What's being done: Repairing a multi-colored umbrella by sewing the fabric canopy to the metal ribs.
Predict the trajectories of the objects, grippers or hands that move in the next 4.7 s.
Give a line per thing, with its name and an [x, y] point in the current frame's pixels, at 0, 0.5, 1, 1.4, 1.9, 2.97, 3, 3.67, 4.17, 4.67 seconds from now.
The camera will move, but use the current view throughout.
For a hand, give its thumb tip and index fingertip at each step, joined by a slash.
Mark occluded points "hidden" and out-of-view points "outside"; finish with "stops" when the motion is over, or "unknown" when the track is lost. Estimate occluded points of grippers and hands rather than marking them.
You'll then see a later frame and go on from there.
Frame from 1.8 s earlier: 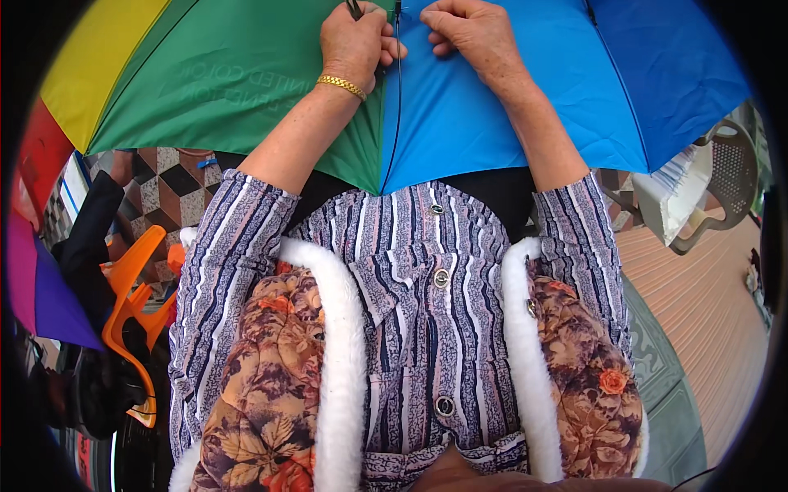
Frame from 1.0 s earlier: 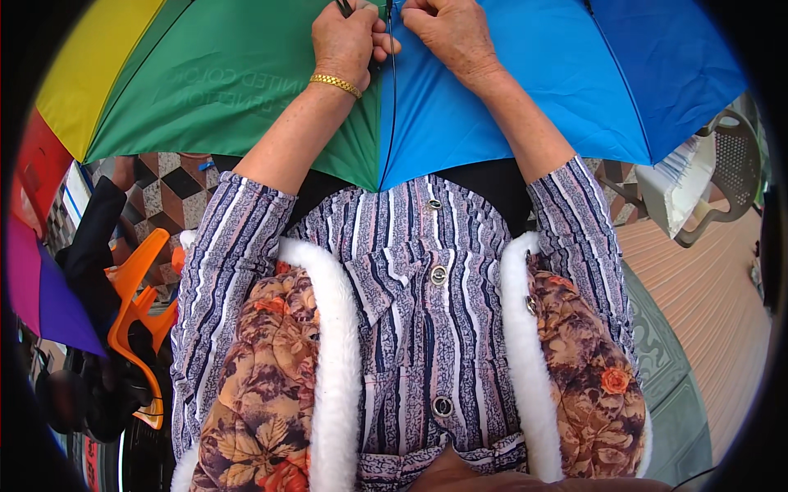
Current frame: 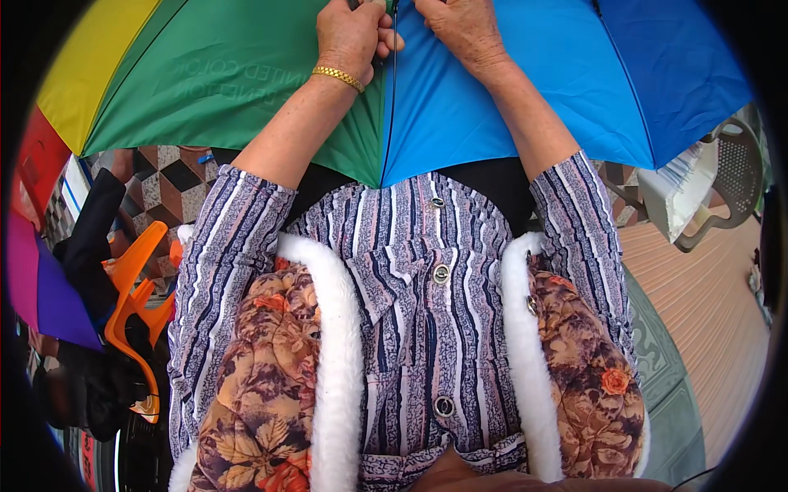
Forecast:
rainbow umbrella: [392, 76] [391, 76] [390, 76] [385, 75] [384, 76] [384, 74] [383, 75] [381, 72] [378, 71] [373, 74]
right hand: outside outside/[413, 1] outside outside outside outside outside outside outside outside

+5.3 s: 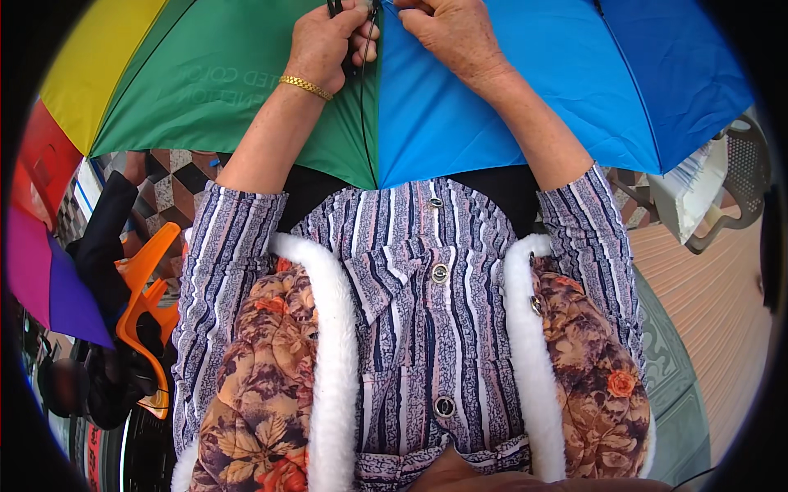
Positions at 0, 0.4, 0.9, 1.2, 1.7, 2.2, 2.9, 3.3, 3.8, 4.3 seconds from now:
rainbow umbrella: [379, 80] [374, 81] [369, 83] [373, 81] [373, 77] [363, 76] [371, 73] [379, 66] stops
black thread snips: [336, 11] [333, 13] [329, 14] [336, 15] [344, 22] [336, 28] [360, 6] [357, 7] [368, 2] [369, 2]
right hand: [407, 6]/[406, 4] [405, 7]/[402, 4] [397, 2]/outside [392, 1]/outside outside [360, 7]/outside outside outside outside outside

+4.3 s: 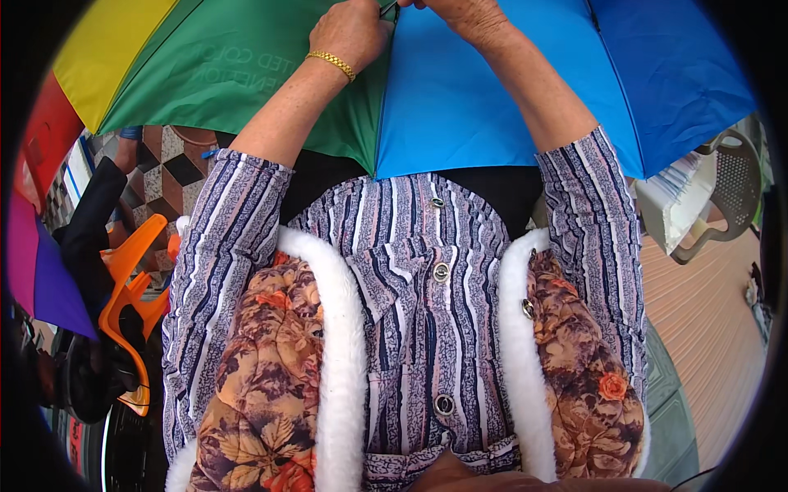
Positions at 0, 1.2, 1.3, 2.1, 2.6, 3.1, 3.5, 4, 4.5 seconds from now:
black thread snips: [387, 9] [307, 26] [254, 32] hidden hidden hidden hidden hidden hidden
left hand: [382, 24]/[364, 25] [334, 0]/[345, 2] outside [199, 100]/[195, 95] [197, 100]/[194, 97] [183, 103]/[181, 99] [173, 116]/[171, 112] [164, 128]/[162, 123] [165, 128]/[163, 123]
right hand: outside [472, 17]/[464, 26] [477, 18]/[467, 27] [488, 41]/[482, 42] [678, 175]/[678, 167] [681, 211]/[680, 210] [681, 215]/[681, 215] [677, 212]/[678, 212] [691, 197]/[689, 199]

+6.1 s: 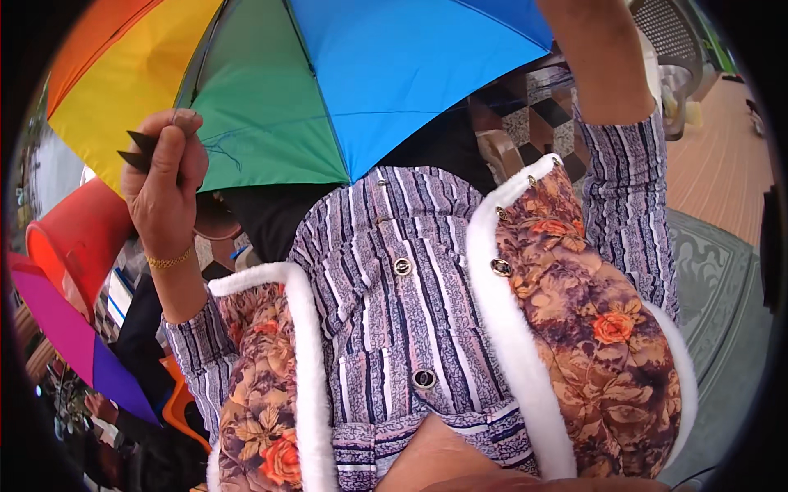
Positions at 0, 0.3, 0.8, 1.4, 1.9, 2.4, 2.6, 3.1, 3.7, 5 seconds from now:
rainbow umbrella: [310, 68] [310, 68] [310, 68] [310, 68] [310, 68] [310, 68] [295, 107] [312, 93] [322, 126] [357, 147]
black thread snips: [148, 153] [171, 150] [143, 207] [102, 244] [100, 252] [129, 208] [145, 188] [201, 135] [215, 186] [359, 131]
long blue thread: [222, 148] [307, 127] [350, 105] [334, 185] [437, 166] hidden hidden hidden hidden hidden
left hand: [166, 126]/[190, 116] [190, 137]/[209, 128] [155, 195]/[158, 188] [107, 231]/[109, 231] [104, 237]/[103, 246] [114, 197]/[112, 196] [168, 134]/[159, 132] [198, 148]/[192, 144] [212, 191]/[210, 190] [345, 141]/[332, 135]

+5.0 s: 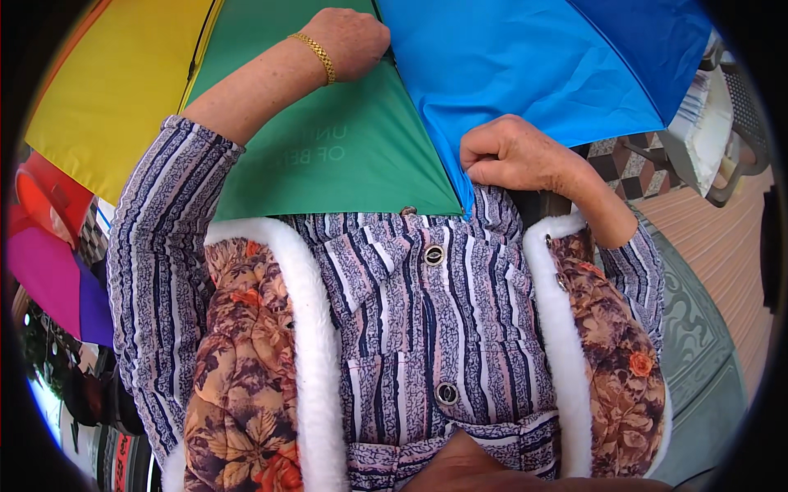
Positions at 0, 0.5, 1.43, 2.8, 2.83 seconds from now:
rainbow umbrella: [382, 80] [383, 84] [387, 89] [370, 14] [370, 14]
black thread snips: [389, 52] [337, 24] [386, 56] outside outside
left hand: [368, 60]/[352, 50] [322, 37]/[303, 41] [359, 56]/[347, 50] outside outside
right hand: [473, 174]/[479, 167] [474, 176]/[480, 168] [475, 178]/[479, 170] outside outside

